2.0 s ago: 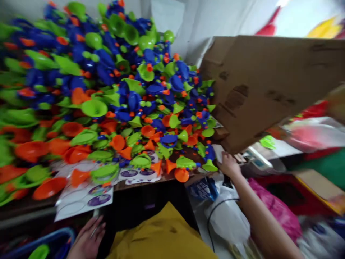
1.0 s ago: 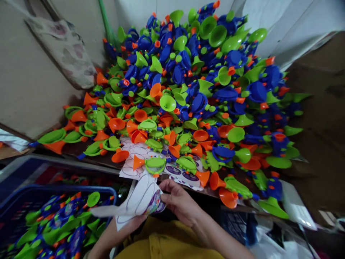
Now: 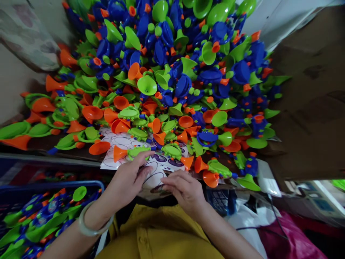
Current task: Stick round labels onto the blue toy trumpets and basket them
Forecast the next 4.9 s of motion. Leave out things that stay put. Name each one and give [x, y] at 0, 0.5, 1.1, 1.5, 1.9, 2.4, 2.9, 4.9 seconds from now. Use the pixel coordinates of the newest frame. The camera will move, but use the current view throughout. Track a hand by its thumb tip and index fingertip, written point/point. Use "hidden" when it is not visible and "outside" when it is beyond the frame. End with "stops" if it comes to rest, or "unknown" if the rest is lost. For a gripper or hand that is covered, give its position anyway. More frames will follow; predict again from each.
white label sheet, nearly empty: [153, 176] [149, 184] [154, 187] [138, 184] [128, 186] [93, 207] [128, 170] [118, 152]
blue toy trumpet with green bell: [251, 168] [251, 168] [251, 168] [251, 168] [251, 168] [251, 168] [251, 168] [277, 167]
colourful oval picture label: [173, 185] [207, 182] [190, 160] [194, 161] [160, 156] [169, 150] [136, 122] outside
purple oval barcode label: [159, 189] [166, 183] [173, 188] [153, 180] [146, 185] [151, 155] hidden [312, 190]
left hand: [150, 165]/[155, 154] [153, 147]/[153, 139] [161, 151]/[160, 142] [135, 148]/[132, 143] [129, 150]/[126, 142] [103, 160]/[103, 158] [136, 162]/[142, 165] [158, 183]/[168, 181]
right hand: [164, 183]/[157, 180] [210, 183]/[210, 182] [180, 182]/[195, 162] [179, 183]/[203, 166] [156, 174]/[160, 154] [155, 169]/[163, 154] [139, 137]/[130, 120] [276, 178]/outside

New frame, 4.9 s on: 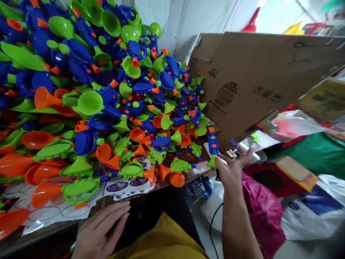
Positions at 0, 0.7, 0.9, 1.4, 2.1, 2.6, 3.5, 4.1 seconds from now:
blue toy trumpet with green bell: [213, 145] [114, 198] [114, 190] [81, 198] [81, 202] [83, 199] [79, 207] [86, 200]
colourful oval picture label: [252, 146] [152, 136] [132, 133] [132, 123] [125, 138] [123, 138] [141, 125] [102, 156]
purple oval barcode label: [233, 153] [132, 145] [124, 137] [112, 161] [92, 200] [93, 198] [88, 198] hidden
left hand: [118, 218]/[128, 210] [108, 199]/[105, 175] [94, 199]/[73, 179] [91, 199]/[86, 178] [105, 207]/[84, 185] [99, 203]/[89, 183] [85, 205]/[63, 193] [108, 216]/[74, 192]
right hand: [214, 155]/[249, 146] [139, 184]/[161, 138] [124, 191]/[154, 141] [102, 190]/[134, 134] [103, 190]/[131, 146] [101, 189]/[128, 145] [116, 163]/[140, 135] outside/[74, 185]

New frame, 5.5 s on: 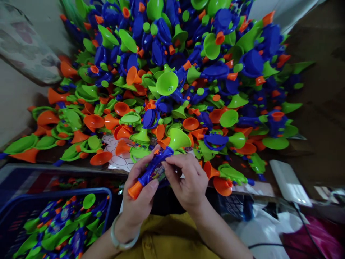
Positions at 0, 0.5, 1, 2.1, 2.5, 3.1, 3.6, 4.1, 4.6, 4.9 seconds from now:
white sheet full of purple oval labels: [177, 174] [177, 174] [167, 168] [162, 196] [159, 182] [161, 186] [170, 168] [171, 149] [182, 163] [183, 166]
colourful oval picture label: hidden hidden hidden [144, 217] [143, 198] hidden hidden [179, 131] [203, 129] [216, 128]
purple oval barcode label: hidden hidden hidden [157, 211] [156, 199] hidden hidden [175, 164] [199, 152] [212, 145]
right hand: [165, 162]/[164, 164] [173, 173]/[169, 174] [173, 175]/[167, 170] [189, 191]/[182, 181] [173, 190]/[172, 176] [172, 185]/[169, 174] [175, 188]/[164, 188] [177, 158]/[195, 130] unknown

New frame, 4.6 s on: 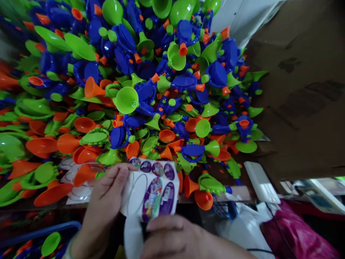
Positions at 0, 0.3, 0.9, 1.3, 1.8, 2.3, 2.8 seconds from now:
white sheet full of purple oval labels: [151, 191] [154, 192] [154, 178] outside stops
blue toy trumpet with green bell: [193, 152] [193, 152] [193, 157] [158, 181] [166, 198] [158, 186] [155, 185]
colourful oval picture label: [170, 150] [184, 146] [211, 140] [227, 130] [205, 134] [236, 147] [217, 153]
purple oval barcode label: [169, 175] [183, 164] [197, 134] [193, 138] [182, 143] [186, 144] [168, 184]
left hand: [133, 167]/[136, 173] [152, 167]/[152, 175] [159, 176]/[169, 165] [163, 187]/[155, 171] [153, 202]/[167, 177] [147, 198]/[146, 171] [166, 215]/[148, 177]

